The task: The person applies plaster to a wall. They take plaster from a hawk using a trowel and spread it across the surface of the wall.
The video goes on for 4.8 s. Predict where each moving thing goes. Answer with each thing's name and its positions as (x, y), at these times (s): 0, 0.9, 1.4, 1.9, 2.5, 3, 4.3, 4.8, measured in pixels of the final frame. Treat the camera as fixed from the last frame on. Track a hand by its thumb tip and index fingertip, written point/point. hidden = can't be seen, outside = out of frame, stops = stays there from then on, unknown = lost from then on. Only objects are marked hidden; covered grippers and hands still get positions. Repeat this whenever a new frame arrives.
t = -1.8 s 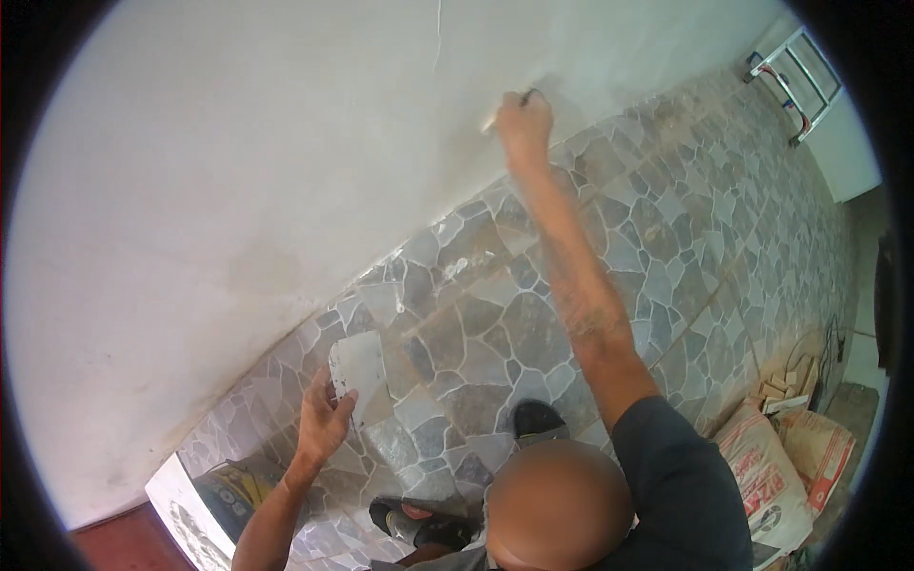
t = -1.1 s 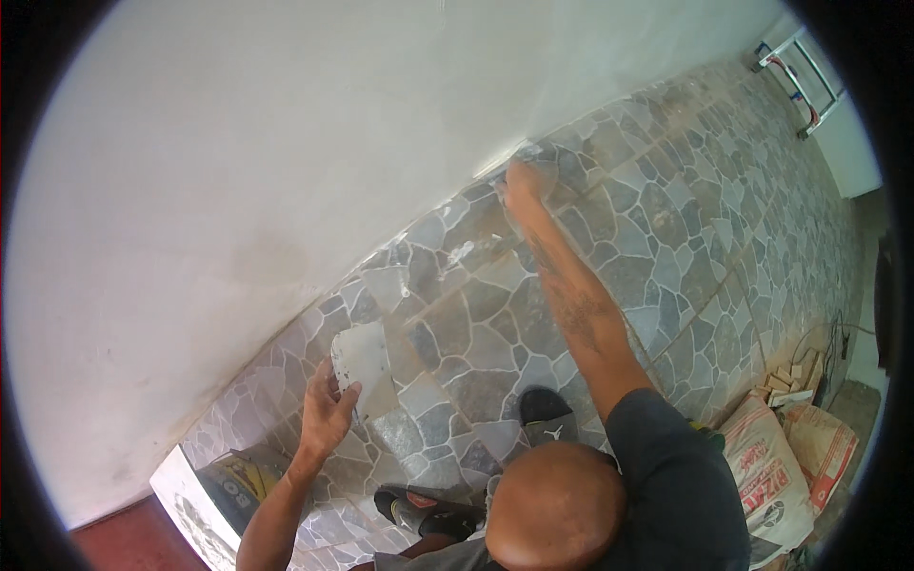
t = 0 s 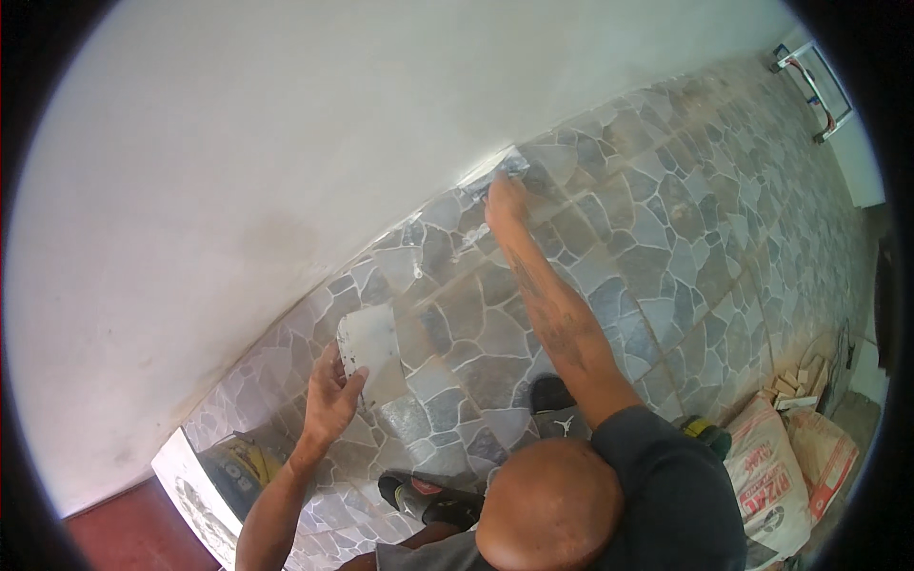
white plaster-coated scraper plate: (371, 353) (380, 340) (408, 240) (433, 202) (338, 281) (388, 265) (362, 244) (365, 251)
dark steel scraper trowel: (494, 174) (497, 135) outside hidden (397, 128) (370, 261) hidden hidden
left hand: (366, 370)/(355, 333) (370, 359)/(361, 324) (385, 249)/(384, 209) (403, 212)/(387, 180) (319, 296)/(303, 273) (352, 269)/(363, 247) (316, 250)/(321, 212) (321, 254)/(327, 219)
right hand: (501, 172)/(496, 175) (512, 149)/(503, 132) outside unknown

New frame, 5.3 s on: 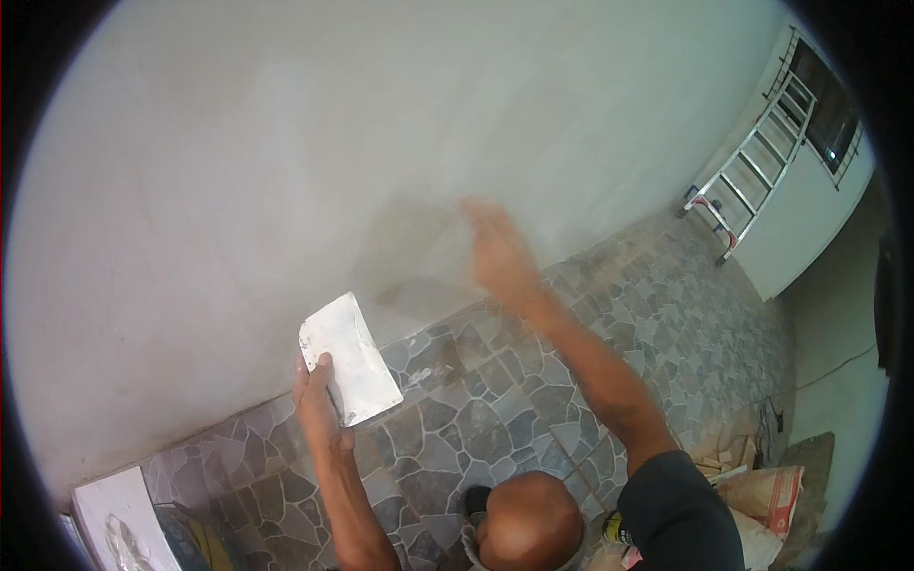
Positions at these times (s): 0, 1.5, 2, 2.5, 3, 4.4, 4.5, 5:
white plaster-coated scraper plate: (350, 360) (436, 325) (473, 320) (436, 326) (396, 341) stops
dark steel scraper trowel: hidden (474, 362) (517, 323) (647, 38) (556, 81) (630, 1) outside (507, 95)
left hand: (326, 356)/(322, 338) (419, 359)/(414, 316) (445, 366)/(471, 328) (412, 347)/(423, 313) (384, 329)/(380, 305) (383, 330)/(383, 308) (382, 329)/(380, 307) (378, 328)/(375, 304)
right hand: (481, 228)/(474, 201) (497, 354)/(485, 346) (535, 330)/(528, 303) (651, 48)/(648, 48) (565, 106)/(570, 77) (632, 17)/outside (620, 8)/outside (534, 121)/(533, 89)

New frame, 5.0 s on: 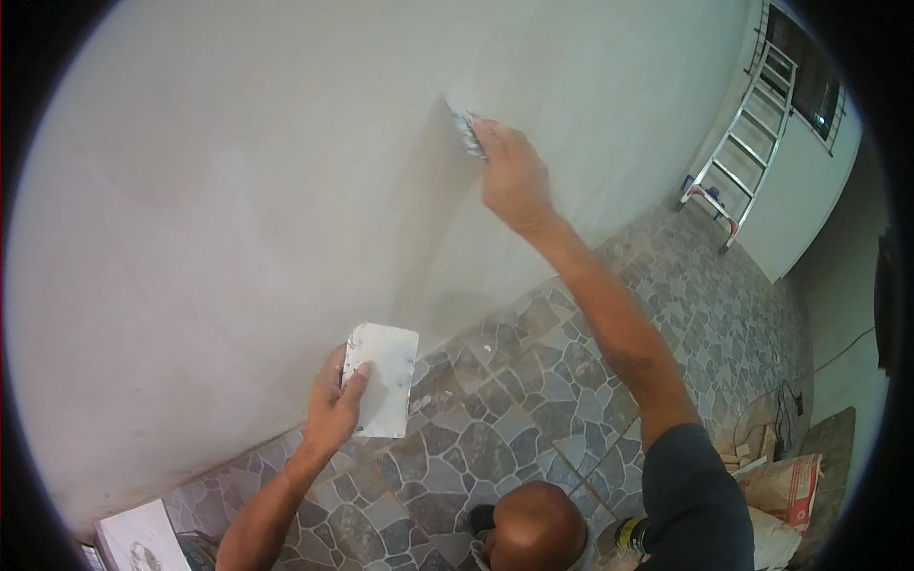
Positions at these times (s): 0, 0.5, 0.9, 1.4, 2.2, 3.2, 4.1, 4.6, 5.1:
white plaster-coated scraper plate: (381, 380) (380, 381) (382, 378) (371, 363) (362, 343) (353, 343) (320, 300) (418, 379) (385, 348)
dark steel scraper trowel: (466, 126) (523, 81) (580, 2) (468, 132) (420, 351) (460, 362) (459, 349) (442, 345) (511, 208)
left hand: (366, 366)/(363, 343) (366, 367)/(366, 346) (367, 363)/(367, 343) (351, 348)/(354, 332) (342, 327)/(355, 313) (330, 329)/(346, 315) (292, 318)/(274, 279) (387, 396)/(400, 391) (355, 377)/(364, 356)
right hand: (497, 147)/(491, 115) (520, 109)/(526, 99) (583, 17)/(584, 8) (479, 160)/(478, 125) (451, 375)/(413, 354) (454, 326)/(449, 330) (487, 340)/(472, 331) (457, 344)/(434, 337) (540, 204)/(524, 196)

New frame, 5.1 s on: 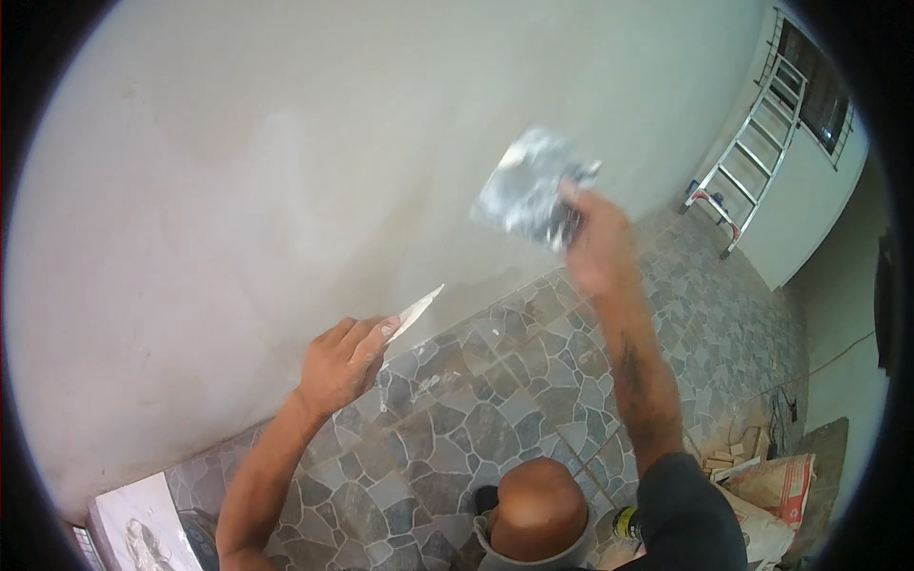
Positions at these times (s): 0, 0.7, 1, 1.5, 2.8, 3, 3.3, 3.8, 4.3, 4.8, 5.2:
white plaster-coated scraper plate: (413, 313) (401, 327) (406, 327) (398, 329) (383, 323) (372, 317) (380, 323) (379, 328) (376, 327) (388, 327) (385, 327)
dark steel scraper trowel: (537, 188) (524, 65) (544, 84) (541, 58) (480, 127) (458, 174) (543, 89) (563, 10) (496, 81) (529, 100) (541, 33)
left hand: (379, 342)/(395, 318) (380, 351)/(384, 321) (381, 351)/(385, 321) (376, 349)/(376, 320) (365, 327)/(361, 305) (352, 308)/(351, 291) (357, 307)/(362, 297) (356, 313)/(360, 301) (352, 310)/(355, 297) (361, 311)/(366, 297) (362, 311)/(368, 297)
right hand: (564, 186)/(549, 179) (539, 90)/(541, 62) (563, 101)/(554, 71) (557, 87)/(549, 54) (492, 157)/(487, 123) (473, 202)/(463, 172) (555, 120)/(550, 96) (576, 29)/(573, 12) (505, 114)/(501, 80) (541, 124)/(534, 93) (545, 64)/(541, 40)

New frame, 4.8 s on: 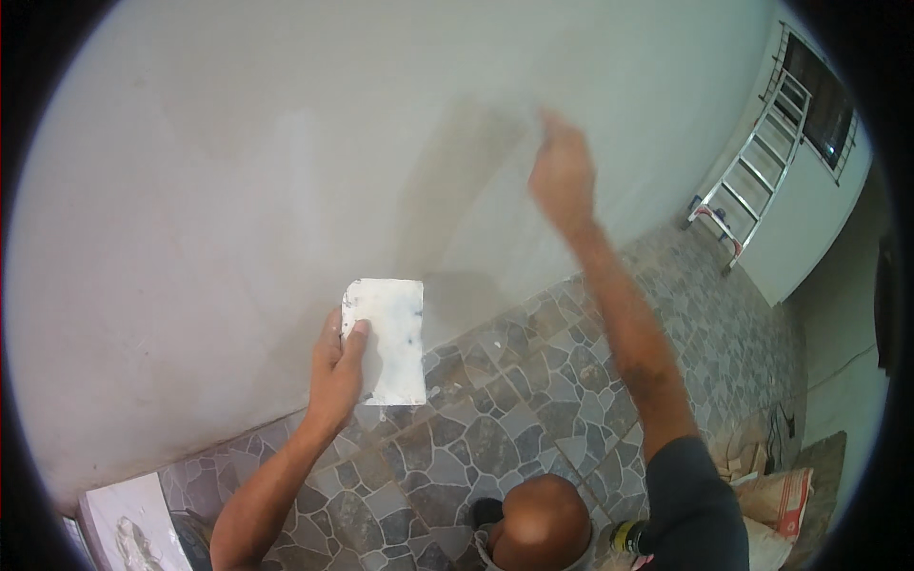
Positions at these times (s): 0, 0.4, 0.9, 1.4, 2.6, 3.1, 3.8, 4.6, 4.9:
white plaster-coated scraper plate: (386, 340) (383, 340) (376, 343) (375, 345) (384, 327) (431, 303) (358, 318) hidden hidden
dark steel scraper trowel: (534, 114) (549, 47) (525, 132) (525, 115) (472, 336) (447, 354) (404, 229) (117, 546) (107, 546)
left hand: (359, 323)/(364, 308) (360, 323)/(365, 309) (351, 325)/(357, 314) (351, 328)/(357, 316) (363, 314)/(372, 302) (395, 349)/(398, 310) (352, 347)/(343, 313) unknown
right hand: (546, 140)/(540, 108) (551, 79)/(548, 55) (535, 157)/(525, 126) (534, 145)/(532, 111) (491, 351)/(465, 327) (466, 342)/(453, 338) (439, 217)/(414, 208) (104, 543)/(120, 548) (93, 532)/(103, 538)

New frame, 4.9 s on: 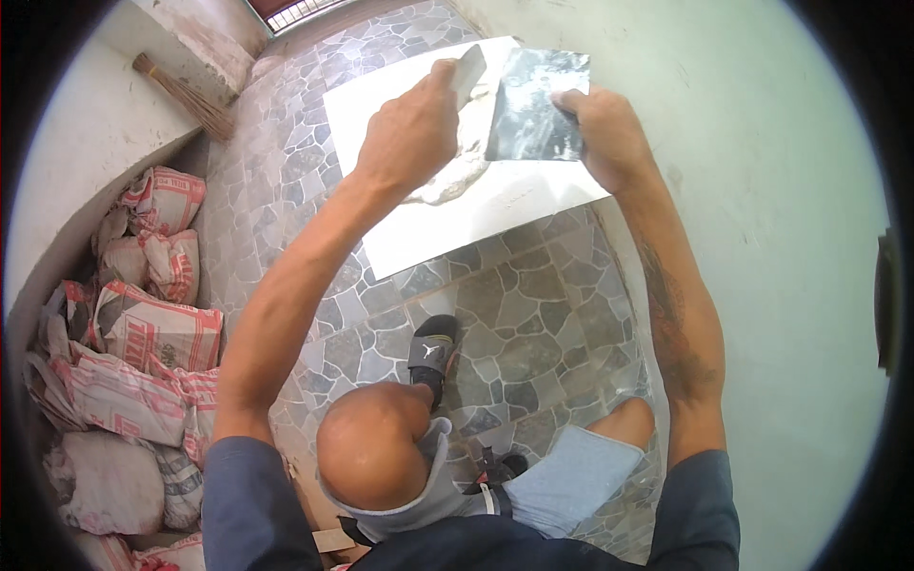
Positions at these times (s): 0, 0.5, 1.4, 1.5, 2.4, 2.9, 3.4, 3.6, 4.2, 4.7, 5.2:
white plaster-coated scraper plate: (466, 77) (452, 75) (364, 162) (367, 160) (422, 184) (473, 175) (676, 239) (713, 327) (709, 435) (695, 425) (690, 402)
dark steel scraper trowel: (538, 106) (567, 99) (480, 192) (483, 186) (531, 159) (546, 180) (740, 307) (739, 397) outside hidden (802, 535)
left hand: (459, 99)/(453, 68) (421, 87)/(419, 64) (341, 153)/(342, 144) (345, 153)/(346, 144) (397, 167)/(393, 158) (448, 142)/(448, 139) (699, 209)/(682, 195) (738, 308)/(729, 300) (730, 429)/(725, 430) (715, 419)/(710, 419) (710, 396)/(706, 397)
right hand: (559, 91)/(546, 101) (589, 112)/(577, 104) (531, 194)/(497, 180) (529, 186)/(499, 169) (553, 164)/(545, 159) (583, 203)/(554, 171) (742, 343)/(750, 313) (729, 425)/(743, 399) outside unknown

